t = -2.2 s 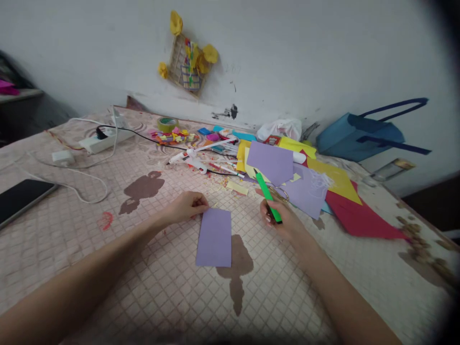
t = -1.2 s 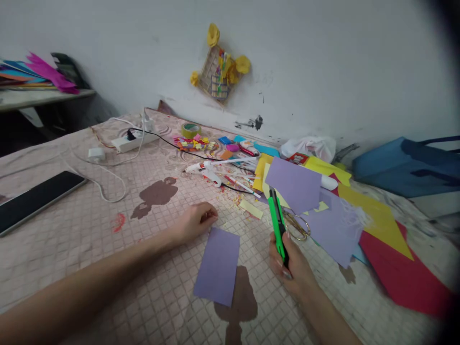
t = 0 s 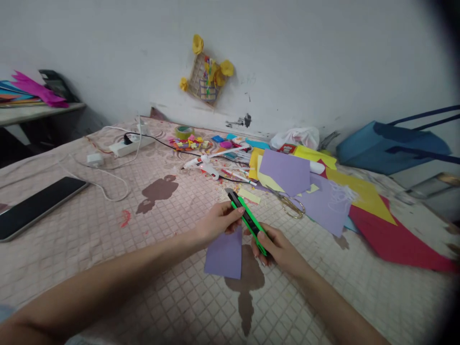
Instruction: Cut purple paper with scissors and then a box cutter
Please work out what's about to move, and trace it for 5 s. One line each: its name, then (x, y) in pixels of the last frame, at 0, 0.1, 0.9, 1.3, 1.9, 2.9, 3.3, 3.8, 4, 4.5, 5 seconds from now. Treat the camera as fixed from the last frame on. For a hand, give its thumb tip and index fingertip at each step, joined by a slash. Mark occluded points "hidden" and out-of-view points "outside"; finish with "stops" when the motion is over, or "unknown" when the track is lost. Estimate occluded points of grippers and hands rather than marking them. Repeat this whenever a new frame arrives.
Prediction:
green and black box cutter: (249, 222) (251, 225) (249, 226) (252, 216) (287, 224) (283, 224) (278, 222) (277, 225) (279, 225) (279, 213) (279, 215)
small purple paper rectangle: (224, 250) (224, 250) (224, 250) (224, 250) (224, 250) (220, 267) (222, 272) stops
right hand: (255, 232)/(248, 238) (254, 233)/(248, 241) (250, 235)/(246, 244) (258, 245)/(257, 213) (276, 218)/(276, 211) (270, 217)/(264, 212) (258, 218)/(256, 218) (256, 218)/(255, 211) (256, 219)/(254, 215) (266, 208)/(260, 205) (266, 209)/(259, 206)

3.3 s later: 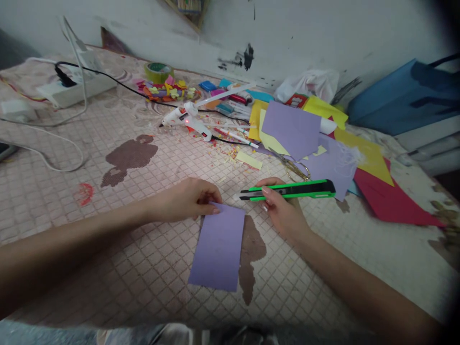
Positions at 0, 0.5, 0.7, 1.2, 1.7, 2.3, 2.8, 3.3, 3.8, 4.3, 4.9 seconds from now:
green and black box cutter: (287, 191) (287, 195) (288, 194) (290, 180) (289, 182) (292, 183) (289, 197) (287, 202) (287, 207) (286, 204) (277, 198)
left hand: (218, 210)/(218, 208) (218, 208)/(221, 210) (214, 202)/(221, 203) (223, 179)/(220, 179) (224, 165)/(223, 167) (228, 154)/(231, 157) (218, 190)/(216, 193) (242, 298)/(245, 277) (234, 296)/(251, 263) (235, 294)/(249, 263) (236, 305)/(249, 259)
right hand: (262, 187)/(259, 187) (259, 188)/(257, 179) (259, 188)/(255, 183) (272, 175)/(264, 172) (272, 176)/(263, 173) (274, 178)/(265, 174) (260, 198)/(253, 188) (254, 200)/(250, 189) (254, 207)/(243, 198) (251, 205)/(244, 195) (245, 203)/(237, 193)

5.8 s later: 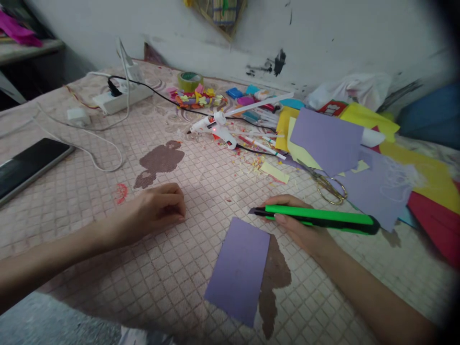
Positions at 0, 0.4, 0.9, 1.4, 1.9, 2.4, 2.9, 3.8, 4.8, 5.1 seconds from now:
green and black box cutter: (315, 218) (314, 211) (312, 216) (314, 220) (316, 224) (326, 239) (331, 250) (320, 222) stops
left hand: (184, 215)/(179, 219) (226, 180)/(224, 184) (252, 196)/(250, 193) (255, 257)/(248, 248) (252, 277)/(232, 261) (252, 313)/(269, 297) (247, 316)/(267, 292) (246, 313)/(267, 290) (243, 316)/(268, 286) (244, 317)/(266, 288)
right hand: (274, 216)/(266, 204) (278, 209)/(270, 200) (273, 214)/(268, 204) (271, 218)/(264, 208) (271, 216)/(265, 203) (278, 232)/(269, 221) (278, 238)/(270, 226) (277, 232)/(265, 225) stops

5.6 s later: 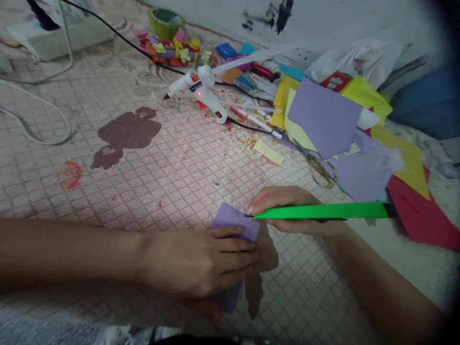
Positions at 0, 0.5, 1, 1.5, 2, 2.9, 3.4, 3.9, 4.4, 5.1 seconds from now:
green and black box cutter: (321, 212) (321, 212) (325, 218) (325, 217) (328, 223) (326, 230) (328, 233) (326, 230) (328, 241) (325, 231)
small purple paper rectangle: (234, 230) (234, 230) (234, 230) (234, 230) (234, 230) (234, 230) (234, 230) (223, 260) (229, 262) (238, 260)
left hand: (229, 307)/(254, 275) (228, 313)/(254, 277) (227, 305)/(256, 277) (229, 294)/(256, 275) (229, 290)/(257, 273) (221, 300)/(255, 272) (223, 285)/(255, 273) (221, 210)/(221, 210) (226, 205)/(225, 206) (232, 282)/(246, 275)
right hand: (273, 227)/(252, 216) (275, 229)/(253, 218) (273, 230)/(254, 220) (275, 231)/(254, 219) (272, 232)/(253, 219) (273, 233)/(255, 221) (270, 232)/(253, 221) (267, 230)/(252, 221) (267, 236)/(250, 226) (272, 235)/(252, 223)

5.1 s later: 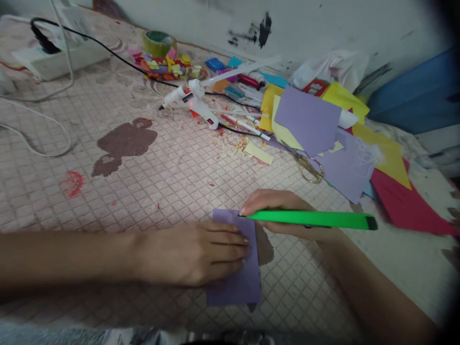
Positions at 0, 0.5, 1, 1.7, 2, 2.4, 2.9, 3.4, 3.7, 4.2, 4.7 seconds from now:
green and black box cutter: (308, 218) (304, 209) (304, 208) (304, 208) (303, 207) (304, 209) (309, 216) (306, 211) (308, 214) (307, 211) (307, 210)
left hand: (230, 274)/(243, 268) (224, 280)/(247, 268) (223, 282)/(247, 266) (222, 277)/(248, 265) (222, 272)/(247, 263) (222, 272)/(247, 263) (226, 280)/(247, 264) (226, 278)/(247, 264) (229, 281)/(250, 262) (225, 284)/(251, 265) (228, 285)/(252, 265)

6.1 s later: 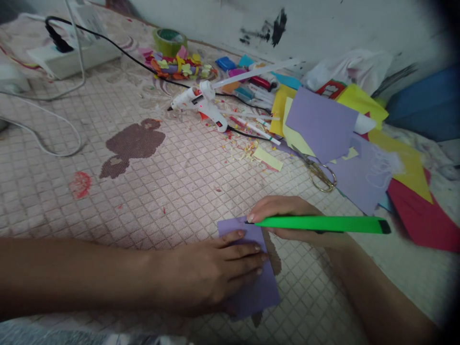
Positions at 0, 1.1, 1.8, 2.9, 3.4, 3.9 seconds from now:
left hand: (239, 306)/(261, 275) (243, 302)/(262, 278) (248, 319)/(256, 277) unknown

